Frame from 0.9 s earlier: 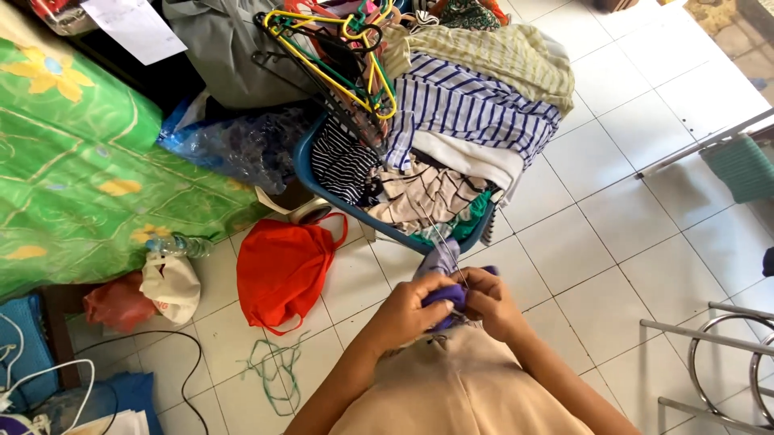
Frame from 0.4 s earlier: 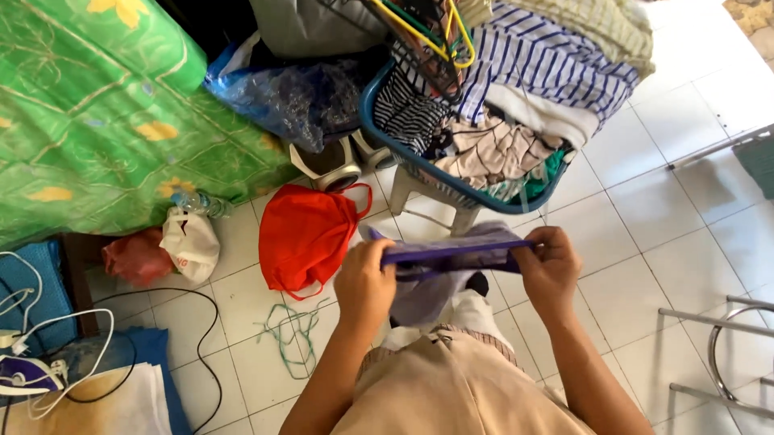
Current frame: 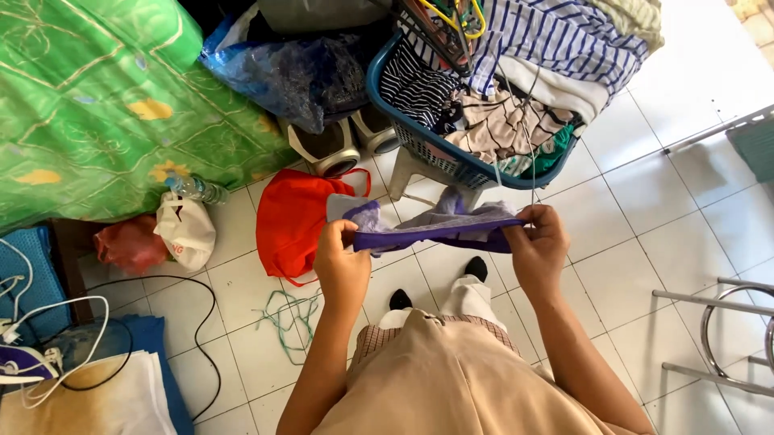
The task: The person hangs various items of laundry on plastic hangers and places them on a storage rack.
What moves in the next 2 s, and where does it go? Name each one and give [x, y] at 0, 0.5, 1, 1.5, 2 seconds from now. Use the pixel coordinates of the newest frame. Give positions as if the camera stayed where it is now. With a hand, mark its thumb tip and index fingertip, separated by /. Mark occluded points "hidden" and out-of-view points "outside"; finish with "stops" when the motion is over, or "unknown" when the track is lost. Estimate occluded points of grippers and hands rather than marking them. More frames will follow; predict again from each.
purple underwear: [435, 230] [459, 255] [447, 251] [431, 274] [361, 212]
thin white wire hanger: [518, 143] [546, 142] [518, 130] [437, 252] [467, 243]
left hand: [363, 238]/[352, 226] [403, 275]/[395, 263] [392, 249]/[380, 248] [371, 229]/[362, 224] [343, 151]/[342, 144]
right hand: [509, 221]/[518, 218] [535, 221]/[527, 229] [522, 237]/[522, 244] [498, 273]/[502, 264] [550, 305]/[535, 299]

